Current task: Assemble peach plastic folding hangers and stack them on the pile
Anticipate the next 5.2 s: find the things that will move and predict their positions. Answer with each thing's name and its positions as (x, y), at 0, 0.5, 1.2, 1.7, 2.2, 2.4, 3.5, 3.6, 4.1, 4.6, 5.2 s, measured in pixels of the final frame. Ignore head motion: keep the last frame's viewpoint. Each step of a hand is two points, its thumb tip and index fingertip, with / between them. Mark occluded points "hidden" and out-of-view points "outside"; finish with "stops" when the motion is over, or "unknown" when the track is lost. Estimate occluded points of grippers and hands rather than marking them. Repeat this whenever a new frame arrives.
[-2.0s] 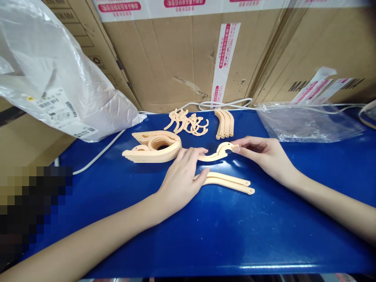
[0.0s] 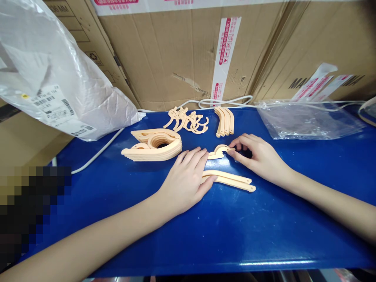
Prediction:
left hand: (216, 176)/(210, 155) (218, 178)/(214, 158) (222, 186)/(223, 167) (218, 184)/(221, 178) (218, 183)/(219, 176) (220, 185)/(218, 169) (220, 186)/(216, 173) stops
right hand: (228, 151)/(229, 151) (228, 151)/(231, 153) (229, 151)/(230, 151) (229, 149)/(230, 150) (229, 149)/(230, 146) (232, 147)/(231, 140) (191, 129)/(194, 127) (191, 128)/(194, 128) (190, 125)/(191, 125) (192, 123)/(188, 122) (184, 126)/(186, 124)

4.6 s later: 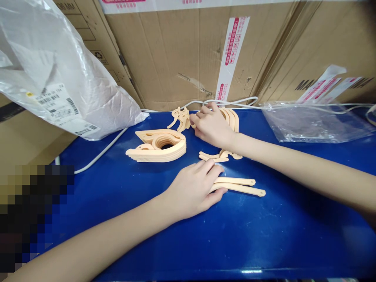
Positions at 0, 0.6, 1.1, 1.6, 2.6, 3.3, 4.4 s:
peach hanger hook: hidden hidden hidden (203, 126) (198, 121) (203, 106) (222, 143)
left hand: (226, 189)/(222, 175) (226, 189)/(222, 176) (226, 189)/(221, 175) (226, 189)/(222, 175) (226, 189)/(222, 175) (226, 189)/(222, 176) (220, 168)/(212, 174)
right hand: (197, 124)/(193, 122) (189, 127)/(190, 125) (194, 122)/(192, 123) (198, 127)/(205, 122) (202, 121)/(202, 123) (212, 110)/(208, 112) (251, 164)/(244, 137)

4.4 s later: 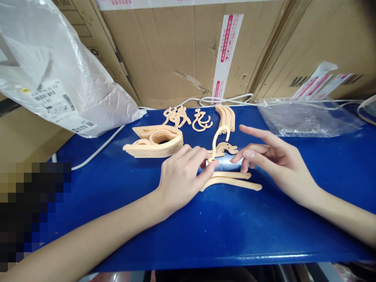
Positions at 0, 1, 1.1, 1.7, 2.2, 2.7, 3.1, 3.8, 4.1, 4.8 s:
peach hanger hook: (217, 137) (243, 144) (241, 143) (235, 149) (235, 148) (237, 146) (240, 147) (244, 148) (243, 149) (241, 153)
peach long hanger arm: (233, 182) (233, 182) (234, 182) (238, 189) (258, 206) (229, 183) (210, 164) (217, 180) stops
peach long hanger arm: (226, 174) (228, 175) (226, 174) (228, 172) (234, 179) stops
left hand: (215, 161)/(208, 167) (227, 189)/(215, 180) (226, 188)/(214, 179) (224, 189)/(218, 183) (238, 198)/(219, 187) (229, 165)/(224, 168) (215, 162)/(213, 170) (223, 182)/(215, 184) (223, 183)/(217, 181) (226, 186)/(220, 181)
right hand: (245, 156)/(238, 130) (240, 155)/(234, 153) (239, 153)/(234, 151) (233, 160)/(230, 158) (233, 160)/(228, 158) (234, 159)/(231, 157) (236, 156)/(236, 152) (236, 158)/(240, 147) (238, 158)/(234, 140) (237, 161)/(228, 137)

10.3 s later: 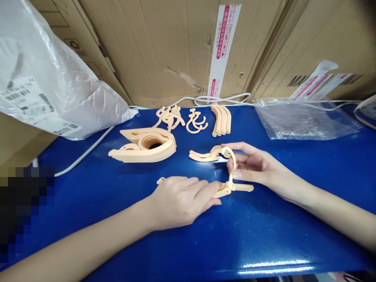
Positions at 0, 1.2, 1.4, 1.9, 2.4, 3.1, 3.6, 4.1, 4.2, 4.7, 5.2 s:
peach long hanger arm: (216, 194) (216, 192) (216, 193) (215, 193) (216, 195) (216, 192) (216, 191) (216, 191) (215, 190) (214, 188) (212, 185)
left hand: (221, 200)/(217, 186) (223, 202)/(213, 187) (224, 202)/(212, 189) (224, 202)/(213, 191) (225, 205)/(215, 194) (224, 200)/(213, 191) (223, 199)/(212, 190) (223, 199)/(212, 189) (223, 199)/(213, 189) (221, 197)/(212, 187) (218, 191)/(212, 182)

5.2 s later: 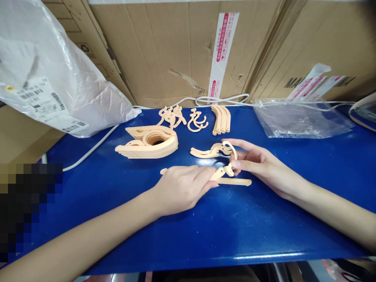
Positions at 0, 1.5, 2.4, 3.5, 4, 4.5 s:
left hand: (217, 183)/(212, 176) (220, 184)/(215, 174) (220, 187)/(213, 176) stops

